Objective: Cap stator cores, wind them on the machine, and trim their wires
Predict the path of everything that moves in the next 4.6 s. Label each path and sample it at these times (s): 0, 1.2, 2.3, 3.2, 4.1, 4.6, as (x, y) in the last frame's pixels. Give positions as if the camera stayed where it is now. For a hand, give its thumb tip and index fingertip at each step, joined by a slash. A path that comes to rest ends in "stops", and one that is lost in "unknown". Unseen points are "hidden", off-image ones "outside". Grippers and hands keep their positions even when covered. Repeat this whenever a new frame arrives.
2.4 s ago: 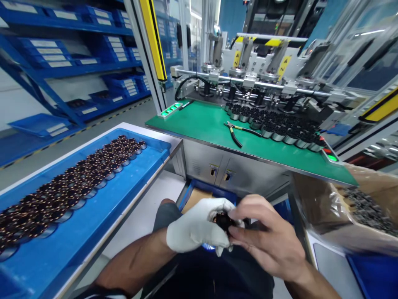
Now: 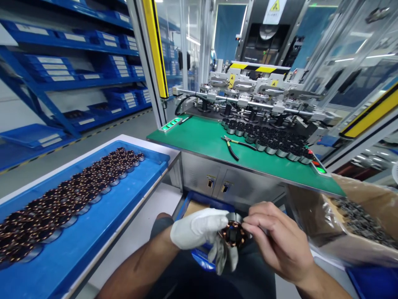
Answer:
copper-wound stator: (234, 231) (229, 219) (193, 202) (205, 209) (205, 217) (204, 217)
black and yellow wire cutters: (231, 145) (231, 145) (233, 152) (228, 236) (232, 243) (229, 241)
left hand: (229, 218)/(237, 230) (234, 237)/(235, 225) (198, 206)/(197, 199) (207, 213)/(207, 200) (216, 236)/(211, 203) (216, 233)/(212, 204)
right hand: (249, 222)/(244, 226) (244, 205)/(244, 215) (232, 161)/(236, 150) (230, 254)/(223, 222) (237, 279)/(233, 232) (230, 264)/(218, 227)

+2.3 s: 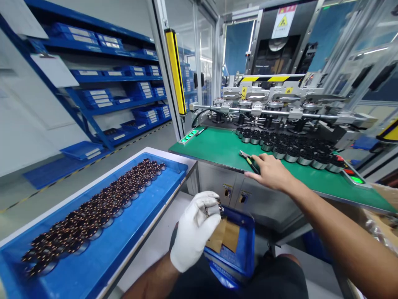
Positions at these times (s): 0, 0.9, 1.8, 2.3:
copper-wound stator: (213, 208) (224, 216) (224, 224) (223, 224)
black and yellow wire cutters: (249, 160) (249, 244) (253, 250) (250, 249)
left hand: (217, 213)/(216, 206) (226, 220)/(226, 207) (236, 245)/(230, 210) (236, 241)/(230, 211)
right hand: (248, 169)/(252, 158) (252, 266)/(243, 230) (261, 292)/(254, 240) (252, 276)/(238, 236)

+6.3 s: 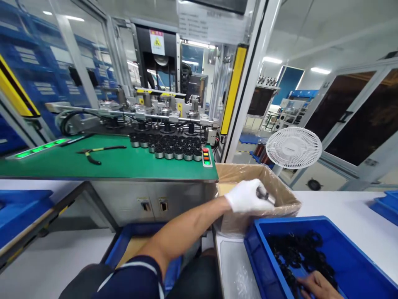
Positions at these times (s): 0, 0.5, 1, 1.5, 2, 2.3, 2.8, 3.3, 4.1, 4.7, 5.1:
steel stator core: (266, 197) (249, 292) (256, 295) (248, 290) (243, 281) (248, 281) (255, 282) (243, 283) (251, 296) outside (255, 268)
black plastic end cap: hidden outside outside outside (248, 293) (251, 292) (243, 286) (233, 279) (243, 287) (245, 293) (249, 265)
left hand: (274, 214)/(265, 199) outside/(263, 279) outside/(265, 265) outside/(261, 267) outside/(249, 258) (248, 279)/(251, 257) (258, 294)/(260, 275) outside/(260, 279) outside/(266, 272) outside/(270, 276) (263, 287)/(264, 252)

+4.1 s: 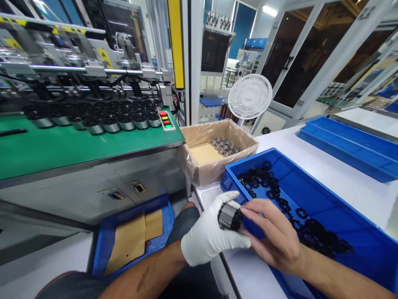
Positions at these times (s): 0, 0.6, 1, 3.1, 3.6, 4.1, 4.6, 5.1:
steel stator core: (228, 217) (230, 220) (229, 199) hidden hidden hidden hidden hidden
black plastic end cap: (221, 214) (223, 217) (225, 199) hidden hidden hidden hidden hidden
steel stator core: hidden hidden hidden hidden hidden (216, 151) (230, 189) (245, 205)
black plastic end cap: hidden hidden hidden hidden hidden hidden (257, 198) (254, 210)
left hand: (253, 247)/(237, 197) (254, 244)/(241, 199) (236, 207)/(235, 186) (233, 159)/(231, 159) unknown
right hand: (246, 229)/(241, 213) (248, 238)/(242, 218) (247, 215)/(251, 193) unknown

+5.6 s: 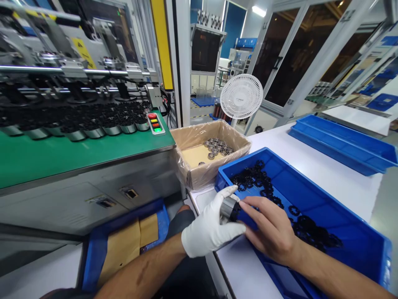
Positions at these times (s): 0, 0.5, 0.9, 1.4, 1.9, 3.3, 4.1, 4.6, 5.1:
steel stator core: (228, 208) (228, 208) (221, 212) (216, 217) (225, 215) (223, 214) (42, 133) hidden hidden
black plastic end cap: (235, 212) (234, 212) (222, 214) (208, 218) (218, 214) hidden hidden hidden hidden
black plastic end cap: hidden hidden hidden (253, 182) (235, 218) hidden hidden hidden hidden
left hand: (248, 227)/(236, 188) (233, 213)/(232, 191) (225, 218)/(227, 203) (236, 240)/(221, 203) (249, 241)/(234, 202) (231, 223)/(233, 211) (64, 129)/(49, 113) unknown
right hand: (244, 222)/(239, 206) (236, 224)/(234, 207) (254, 182)/(256, 180) (253, 185)/(251, 184) (238, 230)/(241, 231) (246, 206)/(247, 190) (236, 202)/(230, 197) (253, 185)/(244, 182) (252, 185)/(243, 184)

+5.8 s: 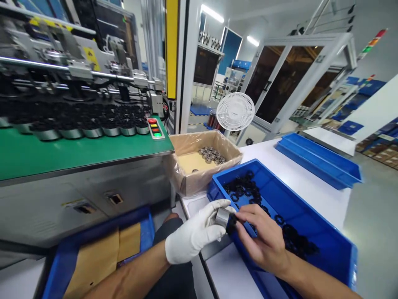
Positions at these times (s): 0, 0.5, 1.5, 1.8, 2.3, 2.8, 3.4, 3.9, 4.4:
steel stator core: (223, 218) (216, 217) (216, 217) (215, 216) (213, 217) (199, 216) (211, 220) (216, 219) (217, 223)
black plastic end cap: (231, 223) (231, 223) (222, 220) (221, 219) hidden hidden (205, 219) (209, 217) (211, 220)
black plastic end cap: hidden hidden hidden hidden hidden (238, 202) (230, 225) (223, 222) (225, 225)
left hand: (225, 229)/(230, 202) (226, 228)/(225, 202) (231, 230)/(223, 203) (228, 224)/(224, 204) (218, 223)/(220, 208) (218, 230)/(209, 205) (232, 257)/(221, 210) (238, 243)/(224, 209) (241, 250)/(226, 211)
right hand: (241, 222)/(235, 217) (241, 220)/(237, 216) (230, 232)/(226, 215) (223, 232)/(224, 213) (242, 187)/(242, 182) (239, 204)/(239, 202) (235, 223)/(231, 217) (233, 233)/(227, 214) (233, 235)/(229, 219)

